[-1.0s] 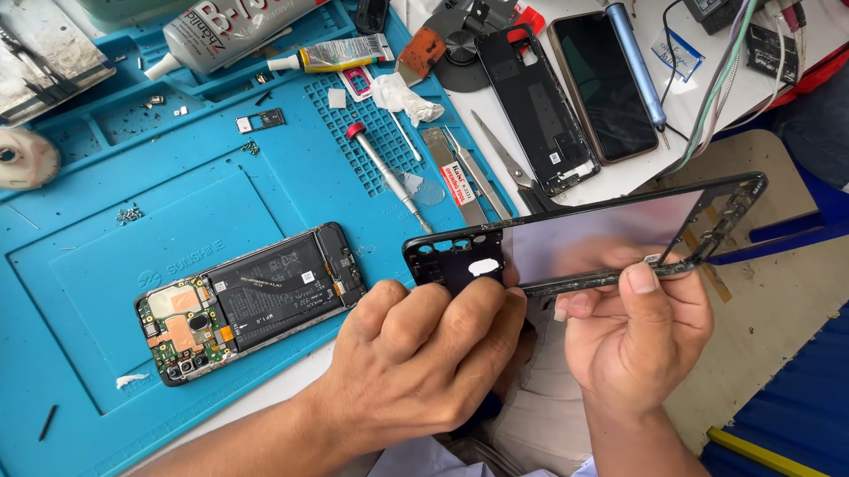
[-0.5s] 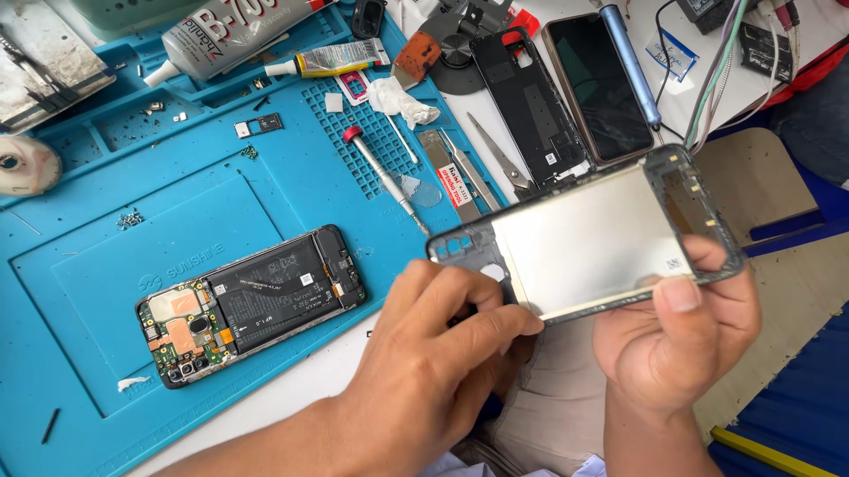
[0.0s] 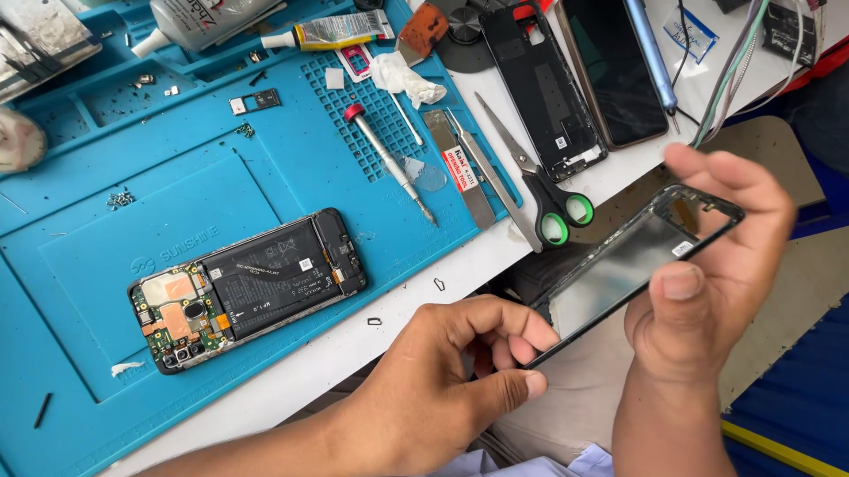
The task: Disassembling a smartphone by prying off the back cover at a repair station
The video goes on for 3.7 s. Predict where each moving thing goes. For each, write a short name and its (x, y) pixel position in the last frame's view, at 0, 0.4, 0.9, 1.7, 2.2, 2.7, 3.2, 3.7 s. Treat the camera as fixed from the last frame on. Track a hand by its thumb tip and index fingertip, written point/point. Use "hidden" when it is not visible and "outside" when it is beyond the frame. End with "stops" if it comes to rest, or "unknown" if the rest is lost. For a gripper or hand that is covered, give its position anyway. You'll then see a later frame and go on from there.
black phone frame with shiny metal plate: (626, 272) (589, 274) (559, 293) (549, 303) (546, 305) (543, 302) (547, 298) (537, 291)
left hand: (544, 382)/(555, 345) (532, 379)/(530, 350) (514, 392)/(502, 360) (509, 400)/(497, 362) (512, 404)/(502, 366) (514, 402)/(504, 361) (526, 410)/(510, 364) (510, 382)/(492, 357)
right hand: (670, 275)/(723, 168) (615, 256)/(658, 172) (580, 262)/(616, 180) (574, 267)/(602, 187) (566, 269)/(590, 190) (563, 266)/(590, 192) (558, 260)/(576, 201) (553, 266)/(583, 204)

